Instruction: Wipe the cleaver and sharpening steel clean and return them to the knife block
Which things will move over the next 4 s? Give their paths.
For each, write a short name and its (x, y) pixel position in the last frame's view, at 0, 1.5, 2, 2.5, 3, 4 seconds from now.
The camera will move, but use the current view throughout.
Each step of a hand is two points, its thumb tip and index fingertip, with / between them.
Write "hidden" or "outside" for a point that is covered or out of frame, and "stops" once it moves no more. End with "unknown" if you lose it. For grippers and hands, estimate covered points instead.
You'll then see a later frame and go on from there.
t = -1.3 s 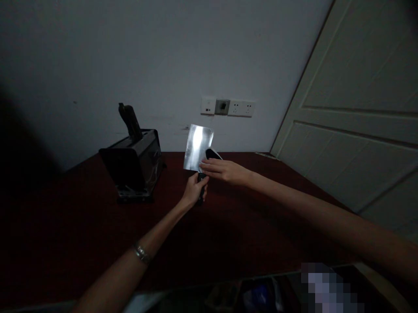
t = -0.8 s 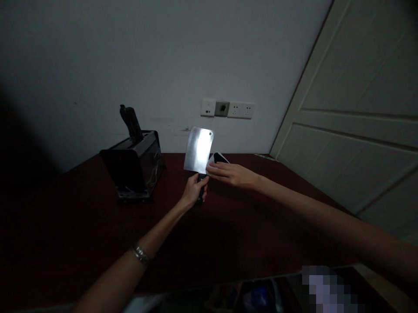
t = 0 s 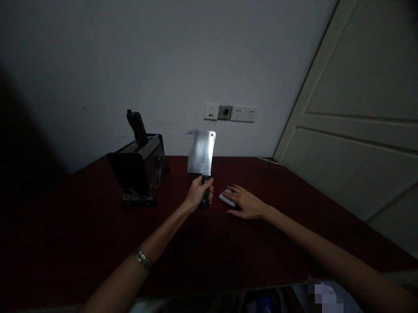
black-handled cleaver with a hole in its blade: (202, 163) (200, 159) (209, 156) (216, 149) (209, 161) (199, 152)
left hand: (214, 179)/(210, 184) (211, 158)/(214, 166) (203, 153)/(215, 153) (203, 132)/(205, 129) (216, 149)/(221, 143) (202, 152)/(204, 145)
right hand: (230, 212)/(221, 194) (211, 189)/(206, 176) (213, 165)/(207, 151) (225, 136)/(222, 133) (220, 129)/(214, 125) (193, 133)/(192, 133)

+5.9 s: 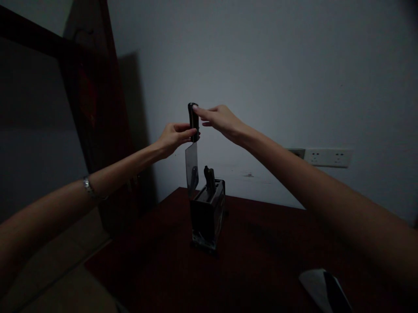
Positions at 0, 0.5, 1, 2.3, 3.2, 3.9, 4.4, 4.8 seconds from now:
black-handled cleaver with a hole in its blade: (192, 155) (187, 161) (193, 163) (197, 168) (198, 173) (198, 179) stops
left hand: (197, 130)/(198, 129) (190, 137)/(192, 137) (197, 140)/(198, 141) (202, 146)/(204, 146) (203, 152)/(204, 152) (203, 162)/(204, 162) (203, 164)/(204, 164) (203, 167)/(204, 166)

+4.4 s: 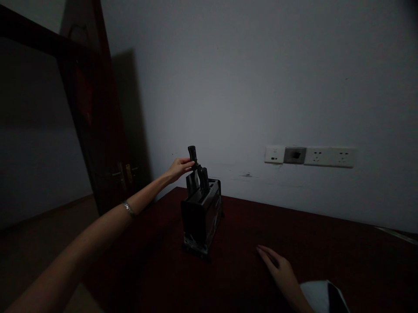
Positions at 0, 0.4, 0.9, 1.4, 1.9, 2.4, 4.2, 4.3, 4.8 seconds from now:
left hand: (195, 163)/(197, 162) (195, 165)/(197, 164) (195, 171)/(198, 169) (197, 179)/(199, 176) (197, 184)/(199, 182) (197, 184)/(199, 181) (184, 224)/(187, 223) stops
right hand: (261, 251)/(257, 248) (261, 251)/(256, 248) (261, 252)/(257, 248) (261, 252)/(256, 248) (260, 252)/(257, 248) (260, 252)/(256, 248) (261, 250)/(260, 238) (259, 238)/(258, 226) (214, 176)/(223, 164)

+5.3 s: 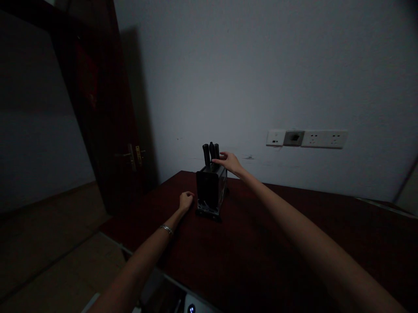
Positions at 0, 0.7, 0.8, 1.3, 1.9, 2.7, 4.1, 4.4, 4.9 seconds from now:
black-handled cleaver with a plain blade: (217, 155) (217, 155) (217, 155) (218, 154) (216, 147) (218, 116) (287, 175) (282, 179) (286, 189)
left hand: (191, 197)/(195, 196) (191, 198)/(195, 196) (191, 198)/(195, 196) (191, 198)/(196, 197) (191, 199)/(195, 197) (191, 198)/(195, 196) (184, 234)/(187, 239) (237, 187)/(242, 196) (269, 205)/(273, 212)
right hand: (213, 160)/(217, 154) (214, 162)/(214, 157) (214, 162)/(214, 157) (215, 154)/(215, 151) (214, 136)/(215, 135) (217, 93)/(220, 93) (280, 163)/(272, 153) (276, 180)/(265, 168) (270, 203)/(258, 198)

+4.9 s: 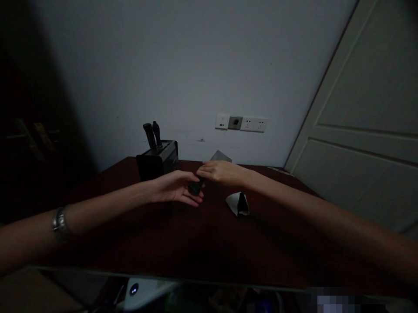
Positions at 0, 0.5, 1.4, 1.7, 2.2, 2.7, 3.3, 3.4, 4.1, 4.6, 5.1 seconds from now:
black-handled cleaver with a plain blade: (213, 166) (216, 168) (223, 153) (216, 163) (211, 167) (212, 173) (217, 181) (218, 181) (214, 179) (211, 180) (212, 175)
gray and black wiping cloth: (238, 203) (238, 203) (238, 203) (238, 203) (235, 203) (236, 202) (225, 146) (221, 149) (220, 156) (216, 159) (211, 184)
left hand: (199, 181)/(203, 187) (209, 188)/(206, 185) (216, 170)/(215, 179) (211, 176)/(213, 182) (208, 182)/(208, 186) (210, 189)/(208, 192) (212, 195)/(211, 198) (212, 194)/(212, 198) (201, 186)/(210, 195) (202, 187)/(209, 196) (201, 185)/(208, 199)
right hand: (205, 179)/(196, 177) (205, 183)/(202, 182) (215, 169)/(201, 162) (238, 168)/(228, 159) (232, 200)/(242, 193) (234, 199)/(235, 195) (225, 150)/(224, 139) (223, 153)/(217, 145) (224, 160)/(215, 154) (216, 163)/(212, 155) (213, 193)/(201, 185)

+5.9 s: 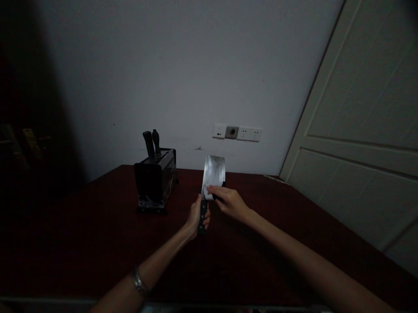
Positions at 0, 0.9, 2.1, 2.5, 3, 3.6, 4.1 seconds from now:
gray and black wiping cloth: (213, 190) (215, 166) (214, 185) (223, 168) (216, 182) (209, 191) (218, 169)
right hand: (218, 200)/(206, 191) (217, 173)/(208, 165) (217, 194)/(208, 183) (223, 172)/(217, 165) (216, 194)/(207, 185) (212, 200)/(201, 191) (219, 175)/(212, 166)

